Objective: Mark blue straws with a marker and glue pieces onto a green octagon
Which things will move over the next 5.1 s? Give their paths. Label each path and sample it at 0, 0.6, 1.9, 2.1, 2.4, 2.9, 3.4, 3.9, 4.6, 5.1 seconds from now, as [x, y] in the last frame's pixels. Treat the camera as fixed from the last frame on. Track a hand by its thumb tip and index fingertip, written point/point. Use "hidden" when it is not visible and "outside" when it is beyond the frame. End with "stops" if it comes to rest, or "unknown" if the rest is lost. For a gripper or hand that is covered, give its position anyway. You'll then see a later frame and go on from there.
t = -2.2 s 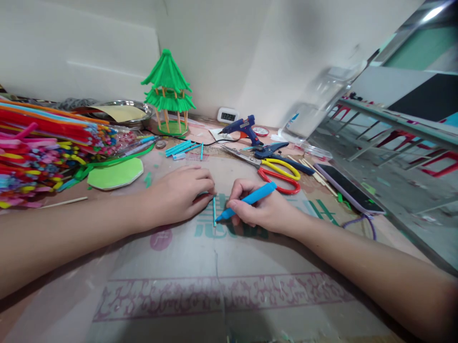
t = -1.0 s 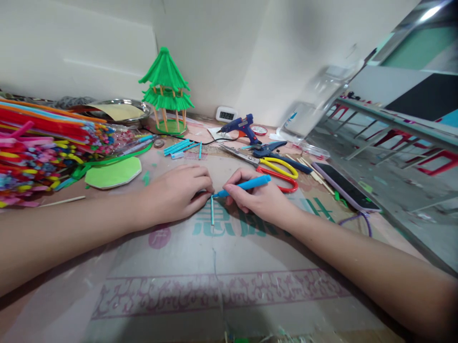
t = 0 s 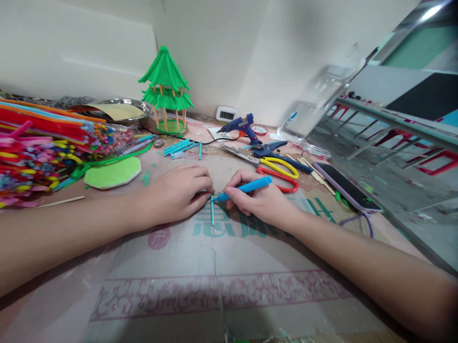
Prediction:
blue marker: [244, 189] [245, 198] [245, 200] [244, 204] [244, 202] [244, 194] [244, 193] [242, 188] [244, 183] [259, 168]
left hand: [210, 193]/[208, 197] [210, 194]/[208, 197] [210, 193]/[206, 196] [210, 193]/[206, 196] [210, 193]/[206, 197] [210, 193]/[207, 196] [210, 193]/[207, 196] [210, 191]/[209, 197] [208, 188]/[216, 190] [221, 228]/[220, 179]
right hand: [219, 193]/[229, 196] [219, 208]/[231, 206] [218, 214]/[230, 209] [219, 217]/[229, 212] [217, 216]/[229, 210] [218, 197]/[230, 198] [217, 198]/[228, 199] [218, 192]/[227, 193] [221, 184]/[228, 185] [242, 158]/[247, 169]

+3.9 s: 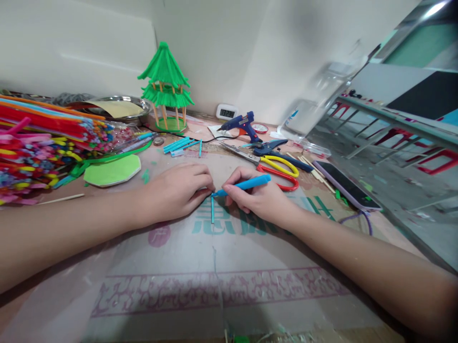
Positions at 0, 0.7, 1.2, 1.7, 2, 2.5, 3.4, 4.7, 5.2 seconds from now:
blue marker: [243, 186] [244, 180] [260, 166] [264, 163] [255, 172] [250, 183] [259, 178] [251, 193] [251, 190]
short blue straw: [213, 209] [213, 206] [213, 202] [213, 189] [220, 190] [229, 188] [219, 189] [216, 187] [216, 187]
left hand: [211, 189]/[209, 195] [209, 186]/[216, 188] [221, 225]/[220, 177] [220, 214]/[224, 168] [222, 220]/[230, 164] [223, 223]/[234, 151] [216, 216]/[220, 168] [219, 214]/[215, 175] [219, 212]/[215, 175]
right hand: [218, 190]/[227, 191] [221, 182]/[228, 183] [242, 156]/[247, 167] [248, 152]/[245, 161] [231, 179]/[238, 175] [219, 199]/[235, 186] [240, 167]/[242, 180] [227, 186]/[235, 198] [229, 183]/[236, 195]

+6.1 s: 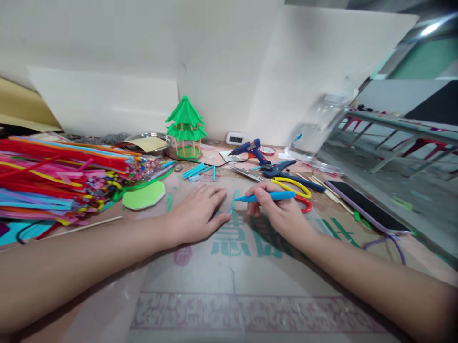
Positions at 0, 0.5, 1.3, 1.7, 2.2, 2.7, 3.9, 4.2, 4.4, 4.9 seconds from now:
blue marker: [266, 197] [265, 196] [261, 199] [254, 209] [287, 230] [241, 220] [167, 163] [169, 163] [171, 164] [176, 165]
clear marker cap: [194, 178] hidden hidden [218, 203] hidden hidden hidden hidden hidden hidden
short blue straw: [233, 202] [233, 202] [233, 202] [233, 202] [233, 202] [233, 202] [230, 207] [224, 159] [223, 160] [221, 162]
short blue straw: [214, 173] [214, 173] [214, 173] [214, 173] [214, 173] [214, 173] [214, 173] [214, 173] [219, 171] [231, 165]
bunch of blue straws: [196, 171] [196, 171] [196, 171] [196, 171] [196, 171] [196, 171] [196, 171] [200, 165] [199, 159] [196, 171]
left hand: [230, 218]/[228, 196] [198, 180]/[198, 177] [216, 199]/[217, 198] [217, 205]/[220, 207] [231, 216]/[233, 219] [220, 217]/[222, 224] [202, 176]/[199, 168] [203, 175]/[200, 168] [202, 171]/[199, 164] [200, 166]/[199, 176]
right hand: [251, 188]/[248, 200] [253, 187]/[249, 194] [251, 195]/[247, 195] [242, 209]/[232, 207] [247, 232]/[221, 213] [245, 225]/[236, 224] [233, 206]/[229, 210] [221, 170]/[223, 169] [209, 174]/[214, 169] [225, 170]/[219, 171]

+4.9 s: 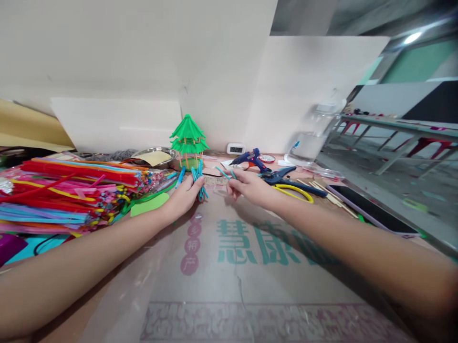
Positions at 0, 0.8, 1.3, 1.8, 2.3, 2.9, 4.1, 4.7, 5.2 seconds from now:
short blue straw: [223, 172] [192, 213] hidden hidden hidden hidden hidden hidden hidden
short blue straw: [233, 174] [205, 212] hidden hidden hidden hidden hidden hidden hidden
bunch of blue straws: [200, 182] [189, 182] [208, 186] [213, 188] [216, 185] [218, 191] [226, 191] [225, 197] [216, 197]
left hand: [203, 177]/[202, 186] [203, 172]/[202, 185] [222, 193]/[222, 197] [219, 195]/[219, 202] [221, 194]/[220, 204] [226, 197]/[219, 208] [225, 204]/[224, 207] [223, 192]/[224, 181] [222, 193]/[222, 196]
right hand: [227, 180]/[221, 181] [195, 232]/[210, 245] [219, 184]/[218, 186] [218, 190]/[215, 188] [225, 179]/[219, 191] [215, 190]/[219, 201] [214, 191]/[208, 192] [210, 193]/[214, 202] [212, 202]/[208, 209]

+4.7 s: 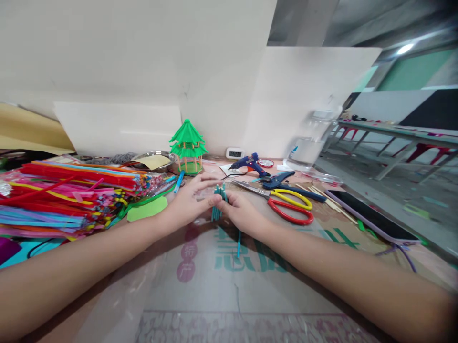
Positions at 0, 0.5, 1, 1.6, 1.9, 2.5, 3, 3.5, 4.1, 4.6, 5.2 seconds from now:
left hand: [221, 196]/[222, 185] [220, 197]/[221, 200] [223, 199]/[225, 202] [225, 196]/[230, 199] [224, 196]/[226, 193] [224, 207]/[226, 206] [223, 203]/[227, 205] [219, 198]/[216, 203] [222, 198]/[229, 196] [220, 196]/[229, 193] [219, 199]/[219, 191]
right hand: [208, 198]/[212, 206] [210, 206]/[206, 213] [205, 209]/[215, 219] [204, 215]/[205, 219] [208, 208]/[204, 211] [203, 214]/[200, 219] [206, 216]/[201, 212] [215, 208]/[211, 214] [201, 214]/[204, 222] [204, 215]/[203, 221] [212, 203]/[208, 206]

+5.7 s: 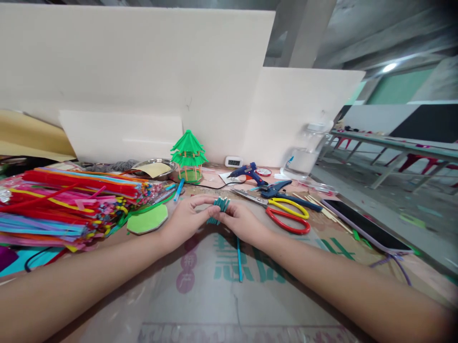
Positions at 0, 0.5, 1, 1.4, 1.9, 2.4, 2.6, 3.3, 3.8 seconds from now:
bunch of blue straws: [218, 210] [218, 210] [218, 211] [217, 212] [218, 214] [224, 217] [224, 219] [218, 222] [217, 222]
left hand: [219, 208]/[220, 205] [218, 205]/[219, 203] [219, 206]/[219, 206] [219, 208]/[217, 211] [220, 212]/[215, 218] [219, 218]/[227, 219] [220, 218]/[229, 219] [227, 210]/[209, 224] [226, 211]/[209, 219]
right hand: [208, 212]/[209, 221] [210, 212]/[209, 220] [212, 214]/[207, 220] [211, 217]/[207, 225] [209, 221]/[208, 227] [217, 223]/[210, 231] [220, 223]/[210, 230] [208, 218]/[204, 233] [208, 216]/[203, 228]

